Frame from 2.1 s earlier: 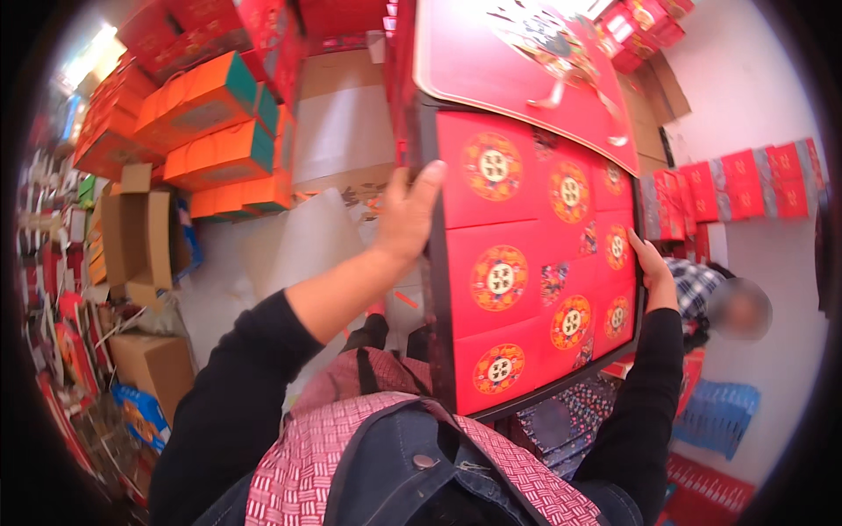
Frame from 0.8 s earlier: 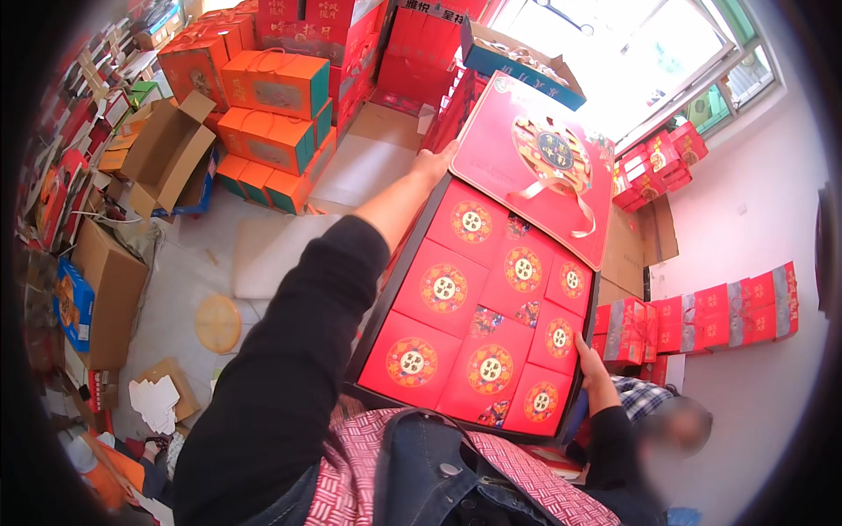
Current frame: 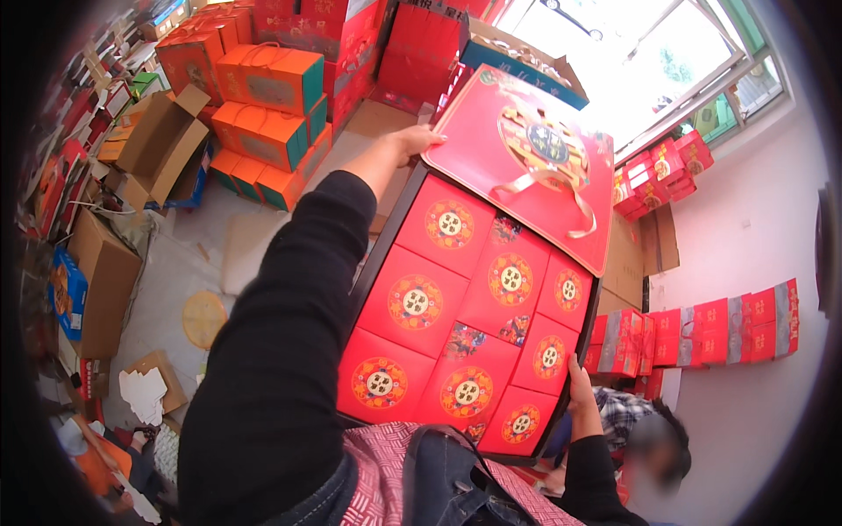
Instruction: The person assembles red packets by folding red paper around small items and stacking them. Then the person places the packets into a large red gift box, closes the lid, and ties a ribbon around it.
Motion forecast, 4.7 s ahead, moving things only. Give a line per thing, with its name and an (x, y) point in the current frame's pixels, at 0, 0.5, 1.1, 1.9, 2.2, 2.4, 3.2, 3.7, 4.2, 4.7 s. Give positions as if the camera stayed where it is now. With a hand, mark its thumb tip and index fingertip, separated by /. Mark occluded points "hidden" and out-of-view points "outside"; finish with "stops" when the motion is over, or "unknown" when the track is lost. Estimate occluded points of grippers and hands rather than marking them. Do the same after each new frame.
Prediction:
black tray of red packets: (474, 322) (472, 329) (467, 327) (578, 172) (585, 160) (591, 165) (605, 220) hidden hidden hidden
red gift box sleeve with round emblem: (533, 160) (554, 174) (559, 179) (654, 38) (646, 34) (648, 49) (633, 38) (550, 124) (524, 150) (543, 253)
left hand: (446, 132)/(444, 138) (385, 243)/(395, 255) (381, 258)/(392, 260) (474, 96)/(479, 85) (477, 110)/(470, 84) outside/(476, 8) outside (414, 155)/(405, 108) (422, 183)/(413, 137) (486, 259)/(472, 244)
right hand: (573, 354)/(555, 354) (561, 354)/(538, 360) (595, 255)/(576, 262) (735, 158)/(715, 153) (736, 156)/(716, 145) (737, 159)/(721, 143) (725, 222)/(721, 190) (642, 255)/(640, 238) (584, 273)/(590, 254) (612, 341)/(601, 331)

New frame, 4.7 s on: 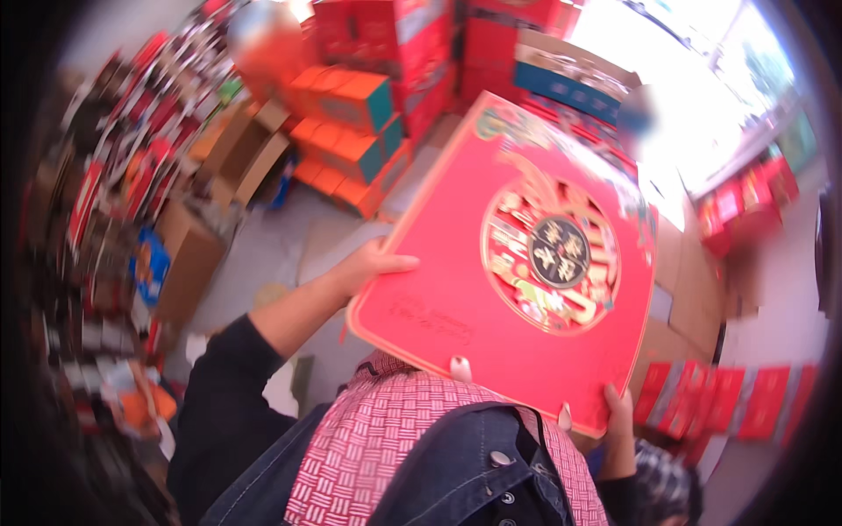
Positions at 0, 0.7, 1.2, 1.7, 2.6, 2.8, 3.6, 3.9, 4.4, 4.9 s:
red gift box sleeve with round emblem: (520, 263) (526, 296) (545, 304) (556, 304) (660, 226) (653, 219) (660, 265) stops
left hand: (415, 260)/(423, 246) (430, 276)/(442, 266) (460, 206)/(485, 207) (535, 207)/(550, 212) (662, 204)/(661, 211) (671, 226)/(669, 230) (644, 252)/(630, 258) (655, 299)/(645, 299) (599, 408)/(593, 410) (498, 475)/(495, 474)
right hand: (605, 382)/(601, 367) (581, 423)/(580, 408) (509, 427)/(518, 418) (549, 404)/(543, 398) (721, 286)/(712, 290) (671, 314)/(665, 319) (582, 316)/(572, 315) (538, 315)/(534, 311) (501, 404)/(503, 398) outside

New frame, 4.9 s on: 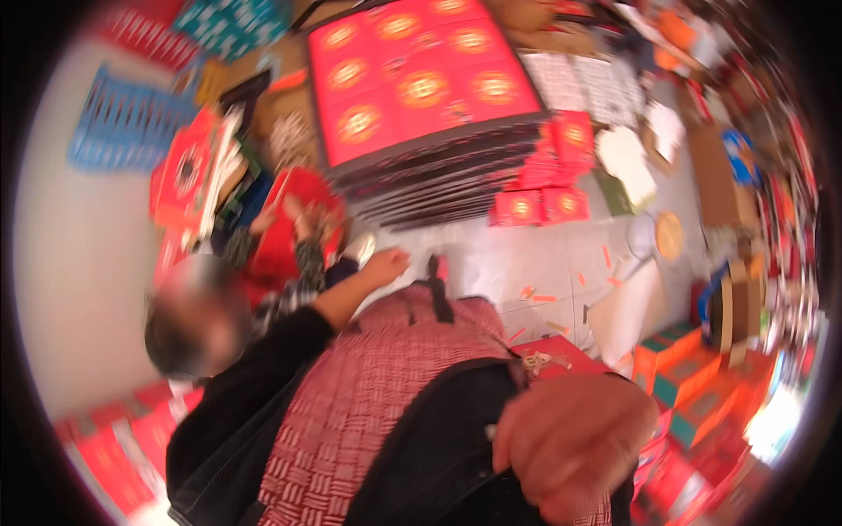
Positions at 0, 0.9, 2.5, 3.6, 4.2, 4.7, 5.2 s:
red gift box sleeve with round emblem: hidden (282, 218) (282, 218) (523, 362) outside (612, 508) (619, 494)
pale gold ribbon: hidden hidden hidden (518, 437) outside (613, 441) (584, 446)
left hand: (408, 262)/(407, 257) (471, 321)/(472, 319) (375, 383)/(353, 394) (544, 419)/(525, 414) unknown
right hand: (519, 454)/(503, 450) (495, 63)/(497, 53) (462, 35)/(465, 46) (529, 445)/(542, 370) outside (558, 477)/(568, 461) (527, 522)/(532, 505)

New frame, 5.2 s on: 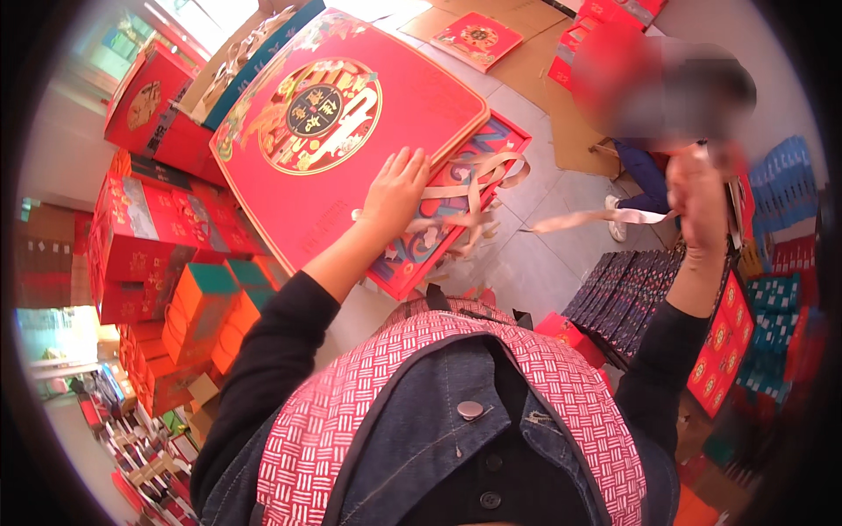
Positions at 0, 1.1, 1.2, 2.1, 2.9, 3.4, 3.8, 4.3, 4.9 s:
red gift box sleeve with round emblem: (335, 138) (335, 138) (335, 138) (335, 145) (339, 38) (314, 69) (321, 72) (317, 78) (317, 96)
pale gold ribbon: (608, 218) (424, 243) (428, 238) (519, 267) (568, 235) (622, 465) (527, 205) outside (484, 46)
left hand: (417, 192)/(424, 158) (368, 278)/(378, 258) (356, 260)/(368, 237) (428, 212)/(426, 183) (343, 13)/(376, 2) outside outside outside outside
right hand: (694, 152)/(671, 158) (435, 240)/(429, 243) (441, 237)/(433, 240) (522, 267)/(509, 266) (582, 168)/(568, 153) outside outside outside outside

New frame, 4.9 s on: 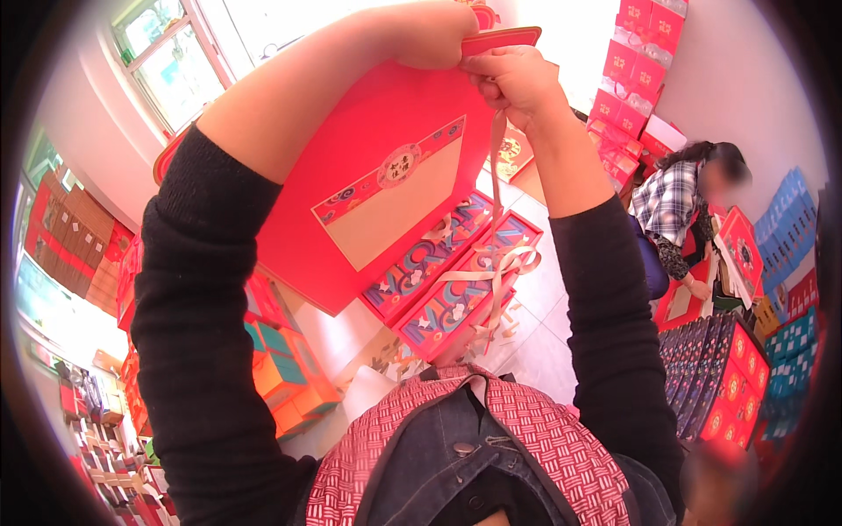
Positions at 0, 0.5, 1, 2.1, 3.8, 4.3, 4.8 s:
red gift box sleeve with round emblem: (382, 184) (399, 176) (408, 179) (409, 174) (376, 148) (356, 157) (369, 150)
pale gold ribbon: (497, 155) (496, 175) (487, 70) (536, 201) hidden (469, 73) (489, 66)
left hand: (441, 54)/(469, 55) (474, 55)/(495, 66) (472, 51)/(489, 68) (503, 102)/(506, 104) (300, 82)/(308, 80) (318, 80)/(345, 51) (316, 86)/(353, 59)
right hand: (463, 61)/(467, 66) (486, 60)/(474, 69) (489, 63)/(497, 69) (544, 90)/(507, 120) unknown

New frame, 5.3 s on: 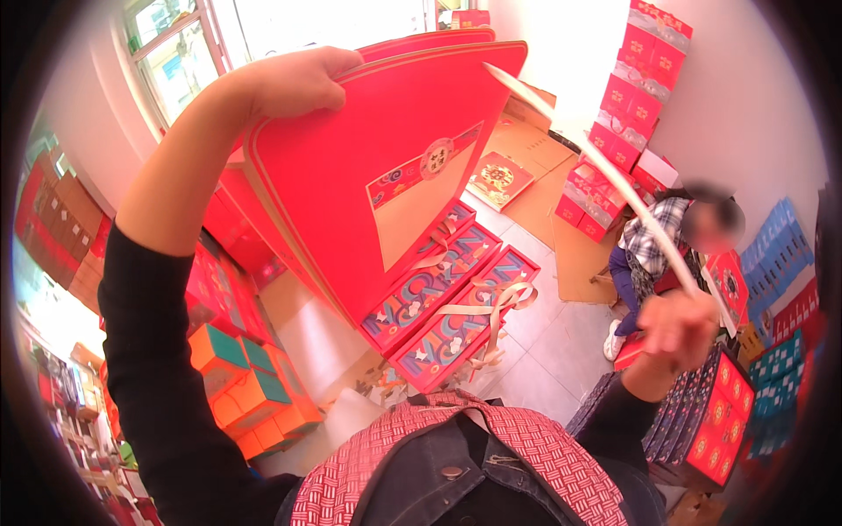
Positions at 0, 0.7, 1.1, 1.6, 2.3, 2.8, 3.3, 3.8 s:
red gift box sleeve with round emblem: (382, 178) (383, 174) (397, 171) (382, 189) (382, 201) (374, 206) (378, 204) (384, 206)
pale gold ribbon: (605, 164) (539, 133) (518, 225) (514, 198) (538, 135) (529, 123) (539, 123) (553, 145)
left hand: (330, 102)/(365, 86) (342, 106)/(381, 87) (363, 117)/(410, 95) (374, 126)/(423, 103) (386, 129)/(430, 109) (386, 119)/(422, 103) (420, 116)/(437, 110) (453, 141)/(458, 146)
right hand: (687, 325)/(677, 304) (593, 231)/(582, 217) (483, 425)/(469, 416) (447, 192)/(430, 198) (444, 123)/(440, 126) (436, 120)/(448, 123) (450, 121)/(449, 119) (454, 142)/(468, 133)

